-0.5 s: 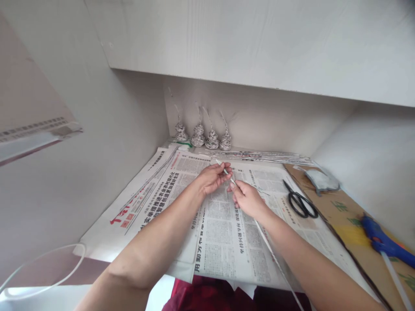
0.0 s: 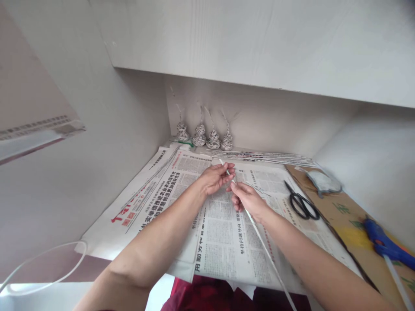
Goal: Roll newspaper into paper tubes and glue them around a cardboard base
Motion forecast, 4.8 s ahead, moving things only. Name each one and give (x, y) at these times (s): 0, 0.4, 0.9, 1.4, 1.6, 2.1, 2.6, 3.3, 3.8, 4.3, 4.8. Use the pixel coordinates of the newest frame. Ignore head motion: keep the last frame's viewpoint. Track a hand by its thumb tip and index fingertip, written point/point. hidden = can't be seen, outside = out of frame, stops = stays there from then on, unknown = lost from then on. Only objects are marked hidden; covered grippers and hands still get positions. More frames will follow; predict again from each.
thin rolled newspaper tube: (258, 233) (257, 230) (261, 224) (263, 224) (264, 224) (260, 224) (264, 223) (258, 225) (264, 225) (272, 232) (270, 239)
left hand: (227, 165)/(232, 166) (230, 168)/(236, 167) (232, 168)/(237, 170) (235, 171)/(239, 172) (235, 172)/(239, 172) (236, 172)/(241, 173) (238, 171)/(241, 174) (236, 171)/(240, 174) (237, 178)/(241, 175) (244, 187)/(249, 182) (248, 190)/(251, 186)
right hand: (232, 182)/(230, 190) (237, 181)/(233, 190) (237, 180)/(236, 188) (237, 184)/(236, 190) (237, 185)/(236, 192) (239, 183)/(236, 189) (241, 181)/(239, 192) (237, 184)/(235, 193) (244, 178)/(239, 183) (241, 183)/(242, 178) (244, 181)/(245, 182)

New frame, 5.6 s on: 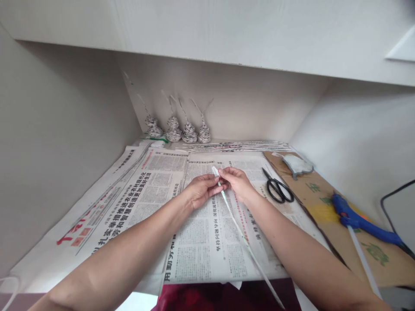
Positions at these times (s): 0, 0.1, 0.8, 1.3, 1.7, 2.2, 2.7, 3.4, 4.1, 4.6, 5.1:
thin rolled newspaper tube: (243, 235) (243, 236) (249, 250) (248, 255) (250, 263) (247, 261) (245, 259) (244, 257) (244, 254) (250, 263) (251, 257)
blue hot glue gun: (351, 217) (351, 217) (355, 217) (367, 217) (398, 226) (266, 205) (255, 202) (261, 202) (279, 204) (347, 212) (342, 212)
left hand: (219, 179)/(221, 179) (219, 179)/(221, 179) (223, 181)/(223, 180) (223, 182)/(222, 181) (225, 184)/(224, 180) (228, 185)/(227, 178) (230, 187)/(229, 179) (228, 186)/(228, 178) (229, 187)/(229, 177) (228, 184)/(225, 180) (228, 185)/(229, 182)
right hand: (220, 170)/(222, 176) (220, 170)/(222, 175) (373, 226)/(360, 207) (366, 229)/(360, 214) (382, 231)/(356, 225) (261, 213)/(256, 209) (253, 209)/(250, 208) (260, 212)/(256, 206) (276, 214)/(273, 207) (374, 218)/(360, 206) (357, 212)/(345, 202)

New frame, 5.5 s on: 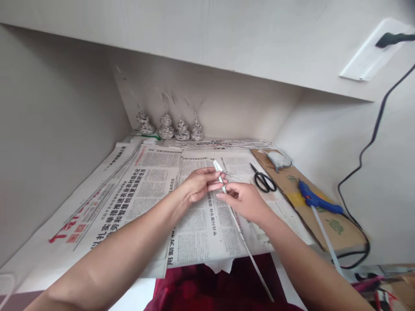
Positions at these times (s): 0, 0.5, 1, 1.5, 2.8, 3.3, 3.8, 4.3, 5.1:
thin rolled newspaper tube: (239, 230) (244, 230) (246, 232) (245, 240) (245, 238) (239, 218) (285, 200) (227, 147) hidden
left hand: (221, 174)/(222, 172) (220, 172)/(221, 171) (218, 169)/(219, 168) (218, 168)/(219, 166) (212, 164)/(217, 160) (203, 159)/(204, 153) (186, 148)/(186, 152) (195, 152)/(193, 160) (189, 146)/(190, 156)
right hand: (220, 195)/(226, 200) (225, 190)/(224, 198) (228, 188)/(225, 198) (227, 187)/(222, 196) (227, 184)/(223, 192) (235, 208)/(231, 217) (280, 188)/(279, 194) (237, 138)/(234, 144) (234, 160)/(232, 160)

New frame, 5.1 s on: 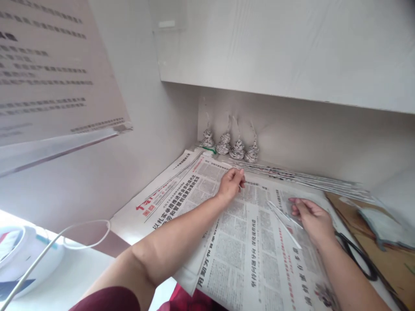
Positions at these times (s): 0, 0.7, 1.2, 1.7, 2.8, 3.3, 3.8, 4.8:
grey-white cloth: (388, 228) (388, 228) (388, 228) (388, 228) (399, 235) (399, 236) (398, 237) (397, 243)
long newspaper strip with green edge: (176, 166) (176, 166) (176, 166) (180, 165) hidden hidden hidden (188, 165)
left hand: (245, 171)/(242, 180) (220, 204)/(204, 221) (183, 179)/(179, 173) (177, 175)/(176, 176) (395, 243)/(404, 227) unknown

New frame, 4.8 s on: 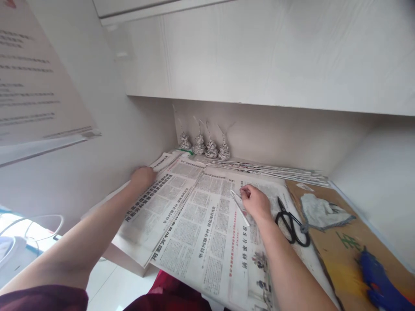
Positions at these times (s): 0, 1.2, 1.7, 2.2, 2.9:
long newspaper strip with green edge: (158, 163) (165, 148) (163, 144) (188, 184) (218, 173)
left hand: (158, 173)/(155, 177) (159, 141)/(157, 137) (165, 123)/(167, 121) (235, 185)/(238, 175) (182, 172)/(183, 171)
right hand: (243, 191)/(241, 191) (243, 191)/(242, 191) (243, 186)/(243, 190) (238, 186)/(236, 195) (260, 178)/(261, 183)

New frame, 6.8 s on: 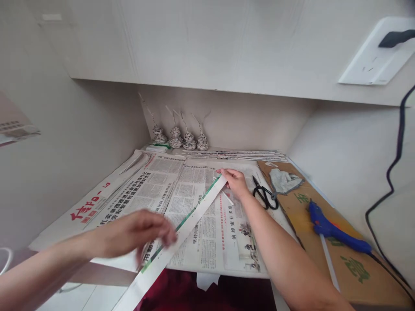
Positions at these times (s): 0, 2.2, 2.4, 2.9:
grey-white cloth: (285, 181) (275, 168) (275, 170) (263, 169)
long newspaper strip with green edge: (178, 238) (186, 228) stops
right hand: (222, 170)/(217, 172) (268, 169)/(278, 163) (252, 164)/(254, 161) (220, 176)/(218, 179)

